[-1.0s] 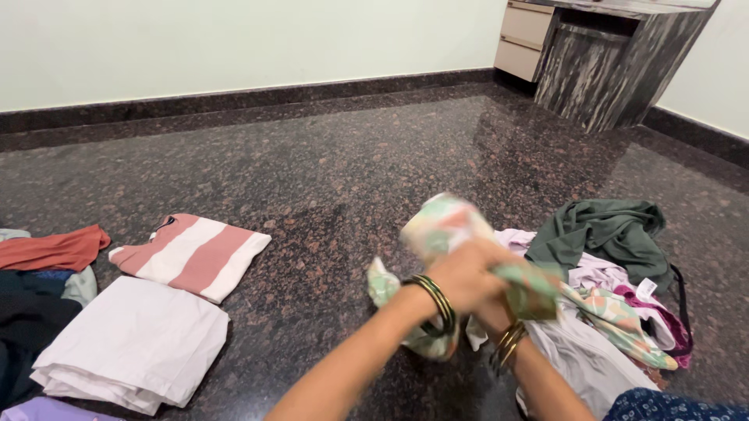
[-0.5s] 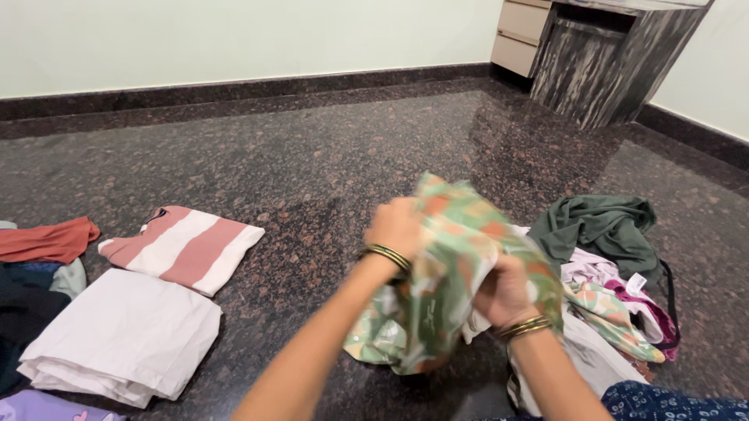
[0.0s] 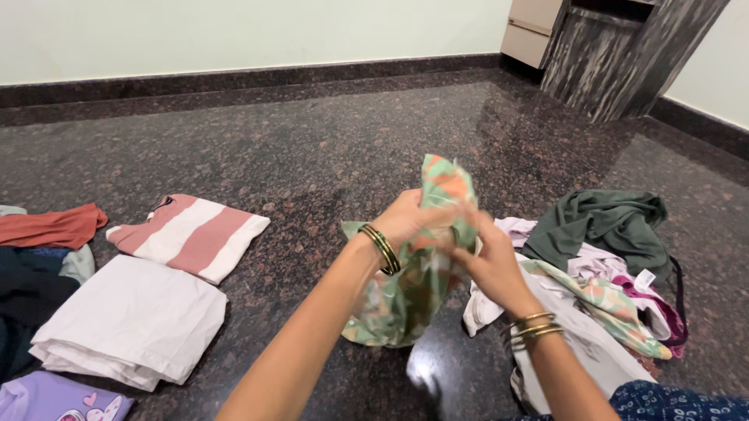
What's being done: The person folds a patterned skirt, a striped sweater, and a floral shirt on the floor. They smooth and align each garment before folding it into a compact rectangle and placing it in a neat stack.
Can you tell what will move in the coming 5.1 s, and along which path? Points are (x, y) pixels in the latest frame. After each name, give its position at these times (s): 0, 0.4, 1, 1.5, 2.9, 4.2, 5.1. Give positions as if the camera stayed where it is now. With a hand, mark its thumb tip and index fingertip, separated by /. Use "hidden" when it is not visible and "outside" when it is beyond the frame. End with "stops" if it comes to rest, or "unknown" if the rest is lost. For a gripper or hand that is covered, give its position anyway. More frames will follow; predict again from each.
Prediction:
green and orange floral shirt: (415, 263) (460, 269) (486, 267) (452, 249) (448, 247) (449, 247) (445, 259)
left hand: (451, 211)/(455, 206) (403, 228)/(406, 222) (577, 331)/(581, 328) (359, 168)/(364, 177) (371, 162)/(371, 158) (328, 175)/(333, 174) (439, 231)/(430, 225)
right hand: (455, 248)/(458, 211) (518, 202)/(509, 205) (467, 238)/(462, 222) (532, 226)/(538, 217) (558, 196)/(561, 189) (544, 212)/(543, 205) (468, 238)/(479, 232)

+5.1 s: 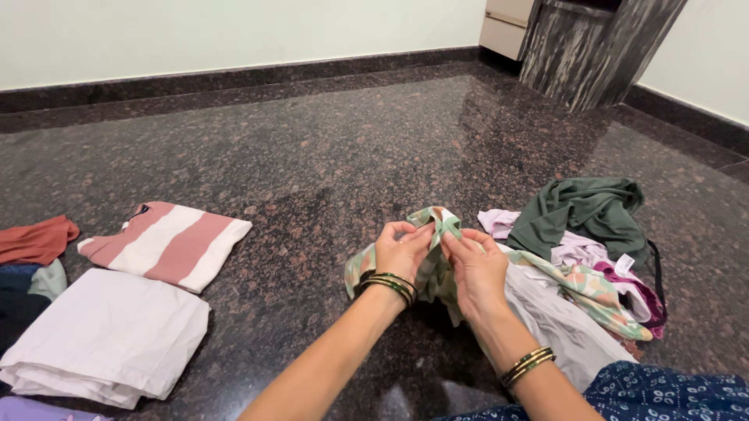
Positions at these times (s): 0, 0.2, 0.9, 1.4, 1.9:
green and orange floral shirt: (431, 260) (432, 263) (436, 273) (445, 279) (450, 282)
left hand: (424, 231)/(415, 225) (433, 236)/(431, 227) (430, 220)/(433, 223) (433, 211)/(436, 218) (442, 227)/(440, 222)
right hand: (453, 237)/(463, 230) (451, 241)/(451, 234) (437, 242)/(440, 227) (454, 231)/(455, 223) (456, 237)/(457, 227)

